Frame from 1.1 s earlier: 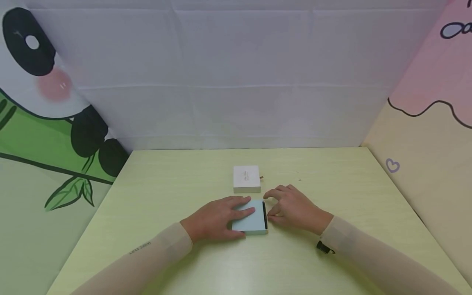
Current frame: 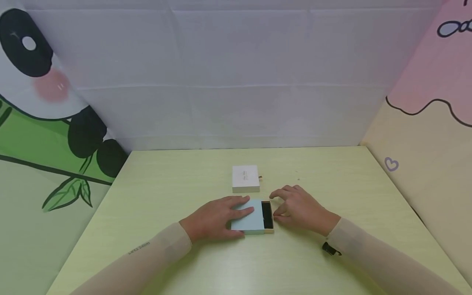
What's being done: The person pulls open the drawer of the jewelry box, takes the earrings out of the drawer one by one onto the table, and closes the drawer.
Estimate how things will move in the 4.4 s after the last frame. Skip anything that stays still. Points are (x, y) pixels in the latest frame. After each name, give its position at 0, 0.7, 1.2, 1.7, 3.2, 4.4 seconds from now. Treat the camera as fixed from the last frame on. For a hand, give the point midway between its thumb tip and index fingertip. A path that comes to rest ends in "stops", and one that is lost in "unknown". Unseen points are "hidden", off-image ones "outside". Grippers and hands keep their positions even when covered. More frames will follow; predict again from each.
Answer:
right hand: (268, 217) (274, 216) (278, 216) (281, 216) (282, 215) (282, 212)

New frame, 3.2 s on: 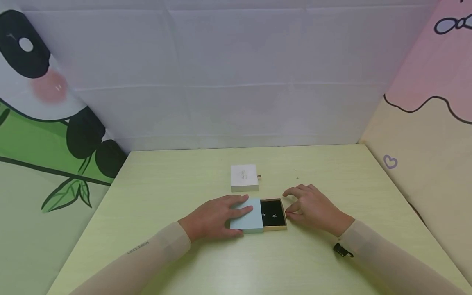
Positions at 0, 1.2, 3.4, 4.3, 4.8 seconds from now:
right hand: (280, 214) (281, 211) (269, 216) (269, 214) (269, 212)

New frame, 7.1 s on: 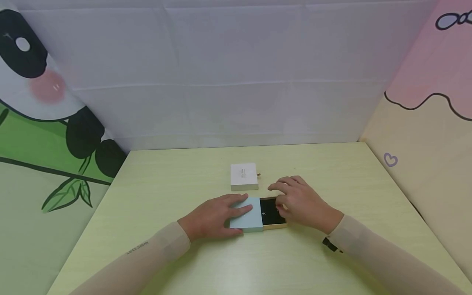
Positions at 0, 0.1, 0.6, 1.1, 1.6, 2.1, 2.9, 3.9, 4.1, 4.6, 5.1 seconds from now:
small silver stud earring: (282, 206) (282, 207) (281, 205) (281, 203) (281, 201) (281, 200) (283, 199) (287, 197) stops
right hand: (272, 207) (273, 207) (273, 204) (275, 202) (275, 200) (274, 199) (277, 198) (281, 196) stops

